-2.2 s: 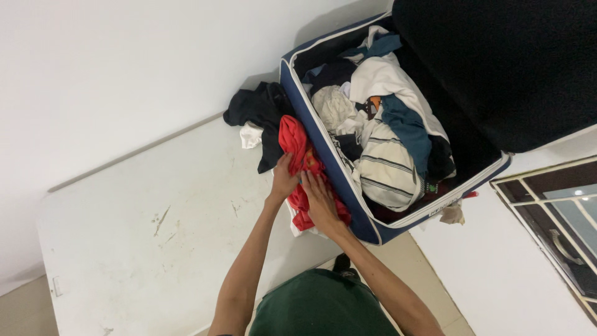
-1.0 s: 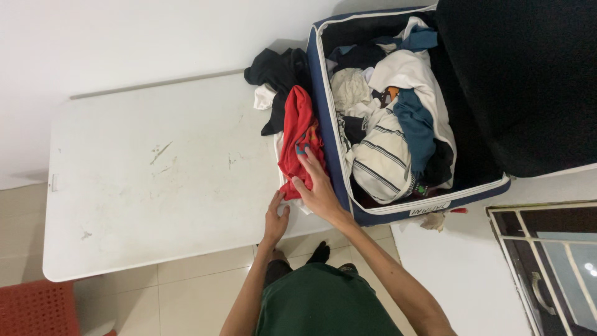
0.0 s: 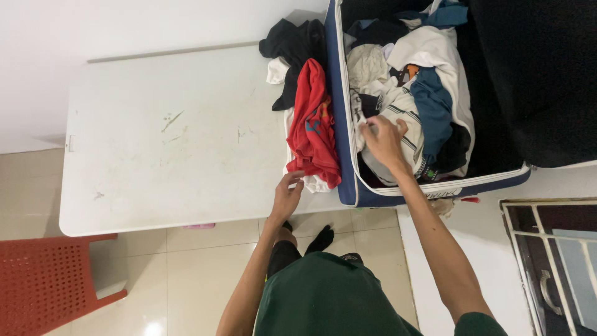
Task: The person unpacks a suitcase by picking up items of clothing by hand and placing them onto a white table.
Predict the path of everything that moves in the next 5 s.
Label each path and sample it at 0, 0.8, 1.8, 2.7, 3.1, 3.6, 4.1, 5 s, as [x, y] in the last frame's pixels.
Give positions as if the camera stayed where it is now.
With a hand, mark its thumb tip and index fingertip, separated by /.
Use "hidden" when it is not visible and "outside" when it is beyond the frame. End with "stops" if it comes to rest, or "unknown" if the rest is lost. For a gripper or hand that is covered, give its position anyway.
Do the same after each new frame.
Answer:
cream printed garment: [368, 73] [332, 103] [282, 114] [279, 126] [304, 114] [314, 91] [305, 103] [310, 113]
left hand: [301, 181]/[301, 172] [321, 140]/[312, 118] [229, 112]/[240, 119] [233, 117]/[218, 95] [287, 134]/[293, 124] [309, 95]/[309, 74] [297, 125]/[300, 101] [313, 135]/[316, 127]
right hand: [362, 126]/[365, 126] [342, 107]/[333, 111] [251, 133]/[268, 90] [300, 106]/[307, 91] [296, 137]/[304, 102] [306, 157]/[310, 121] [307, 146]/[311, 127] [374, 129]/[373, 110]

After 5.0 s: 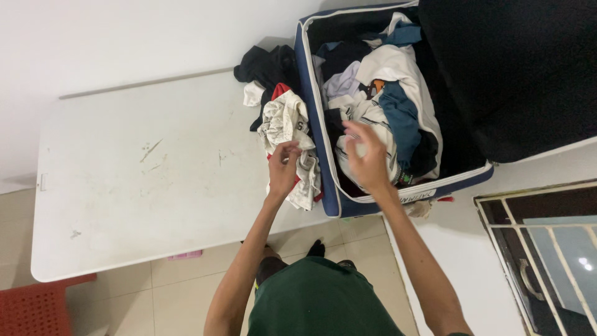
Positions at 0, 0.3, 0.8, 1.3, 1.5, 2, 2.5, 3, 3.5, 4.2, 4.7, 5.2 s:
teal shirt: [400, 119] [400, 119] [400, 119] [400, 119] [395, 112] [434, 104] [447, 49] [371, 106] [367, 83] [334, 111] [344, 115] [340, 133]
off-white garment: [396, 69] [396, 69] [399, 71] [400, 72] [419, 117] stops
left hand: [294, 152]/[296, 145] [349, 146]/[349, 139] [350, 155]/[353, 145] [352, 156]/[354, 146] [352, 156]/[354, 147] [355, 157]/[354, 147] [381, 151]/[375, 128] [344, 126]/[349, 104] [330, 118]/[337, 92] [271, 147]/[277, 142] [296, 162]/[297, 157] [267, 182]/[272, 182]
right hand: [349, 140]/[347, 124] [392, 135]/[413, 117] [412, 133]/[413, 131] [432, 105]/[426, 102] [389, 130]/[411, 114] [468, 98]/[452, 92] [505, 17]/[479, 8] [396, 102]/[390, 96] [389, 102]/[414, 84] [370, 115]/[370, 105] [381, 104]/[382, 76] [397, 90]/[397, 88]

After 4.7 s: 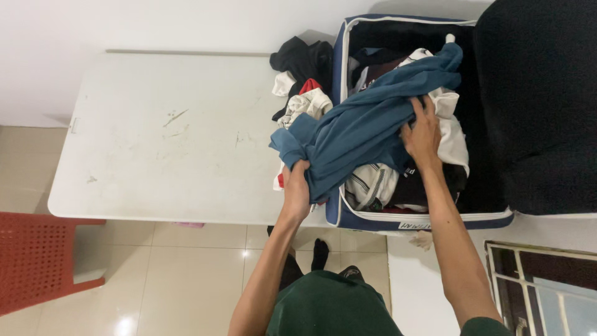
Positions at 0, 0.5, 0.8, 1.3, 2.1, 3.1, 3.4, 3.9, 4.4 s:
teal shirt: [364, 126] [357, 143] [370, 121] [316, 145] [303, 23] [296, 60] [292, 52] [299, 56] [299, 56]
white shirt with dark stripes: [371, 185] [371, 185] [371, 185] [371, 185] [371, 185] [371, 185] [371, 185] [371, 185] [375, 136]
left hand: [304, 162]/[307, 157] [273, 175]/[278, 175] [325, 183]/[308, 166] [240, 174]/[245, 175] [276, 1]/[281, 26] [288, 92]/[285, 77] [273, 97]/[274, 88] [327, 118]/[330, 112] [365, 141]/[358, 126]
right hand: [404, 123]/[413, 95] [425, 113]/[425, 111] [446, 62]/[444, 66] [345, 82]/[339, 90] [327, 15]/outside [300, 88]/[305, 58] [298, 73]/[299, 49] [379, 83]/[396, 68] [413, 110]/[420, 109]

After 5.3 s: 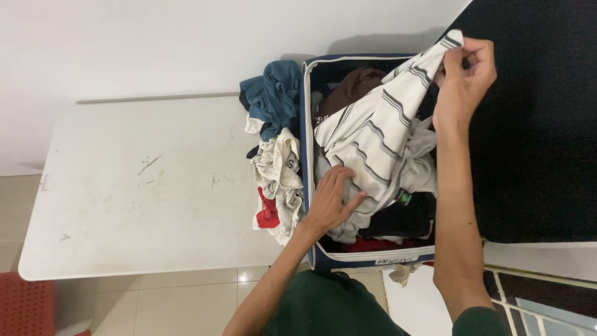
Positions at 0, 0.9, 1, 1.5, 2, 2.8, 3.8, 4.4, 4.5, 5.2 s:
white shirt with dark stripes: [378, 131] [345, 153] [338, 146] [322, 157] [342, 138] [234, 157] [208, 134] [213, 144] [207, 157] [225, 193]
left hand: [362, 193]/[350, 173] [302, 171]/[311, 152] [293, 174]/[302, 159] [248, 171]/[255, 165] [216, 142]/[224, 141] [85, 129]/[75, 127] [103, 150]/[121, 156] [104, 127]/[115, 143] [124, 130]/[130, 130] [193, 205]/[192, 184]
right hand: [451, 49]/[452, 49] [379, 146]/[386, 119] [368, 149]/[392, 115] [391, 117]/[391, 112] [442, 72]/[441, 52] [268, 178]/[278, 156] [240, 67]/[241, 78] [255, 87]/[253, 101] [224, 136]/[238, 141] [232, 180]/[232, 178]

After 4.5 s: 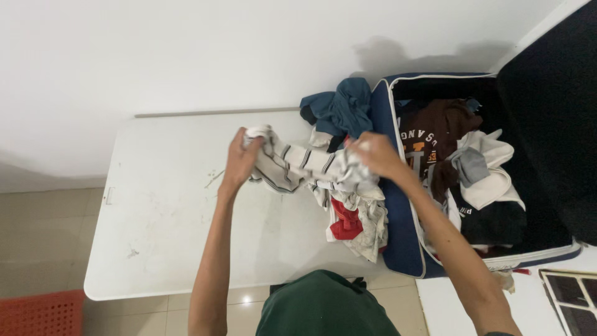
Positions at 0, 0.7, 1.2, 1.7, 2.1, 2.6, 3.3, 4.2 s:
white shirt with dark stripes: [308, 165] [305, 200] [352, 163] [369, 167] [369, 171] [364, 177] [370, 187] [370, 187]
brown and gray printed shirt: [431, 145] [431, 145] [431, 145] [431, 145] [431, 145] [431, 145] [431, 145] [461, 142]
left hand: [260, 138]/[259, 137] [278, 213]/[276, 192] [327, 126]/[319, 108] [371, 156]/[358, 128] [358, 195]/[347, 173] [356, 196]/[349, 177] [352, 206]/[345, 199] [463, 193]/[457, 180]
right hand: [349, 145]/[355, 150] [333, 188]/[332, 186] [385, 168]/[382, 163] [372, 190]/[381, 155] [378, 196]/[378, 164] [366, 160]/[360, 140] [404, 174]/[392, 158] [500, 167]/[499, 158]

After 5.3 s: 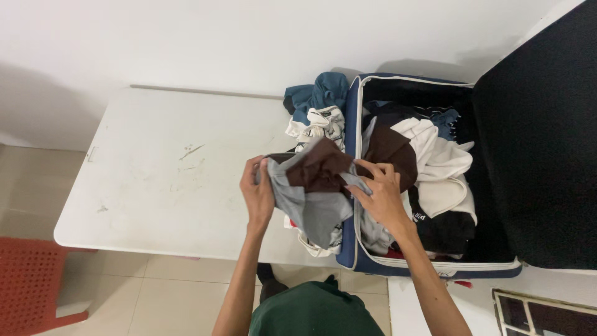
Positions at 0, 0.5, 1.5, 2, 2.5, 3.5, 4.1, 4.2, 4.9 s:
brown and gray printed shirt: [322, 182] [249, 183] [318, 87] [327, 97] [322, 96] [327, 100] stops
plain white shirt: [378, 233] [378, 233] [378, 233] [378, 233] [378, 233] [390, 173] [436, 167] [456, 167] [419, 191]
left hand: [263, 162]/[266, 159] [171, 165]/[184, 163] [263, 71]/[247, 54] [306, 164]/[306, 136] [246, 207]/[248, 194] [263, 237]/[257, 220] [317, 199]/[317, 191] [359, 196]/[358, 185] [409, 201]/[408, 186]
right hand: [349, 192]/[355, 179] [278, 198]/[283, 178] [341, 80]/[339, 78] [316, 129]/[324, 106] [320, 136]/[327, 110] [403, 159]/[411, 160] [480, 108]/[483, 114] [516, 99]/[517, 104] [417, 196]/[432, 165]

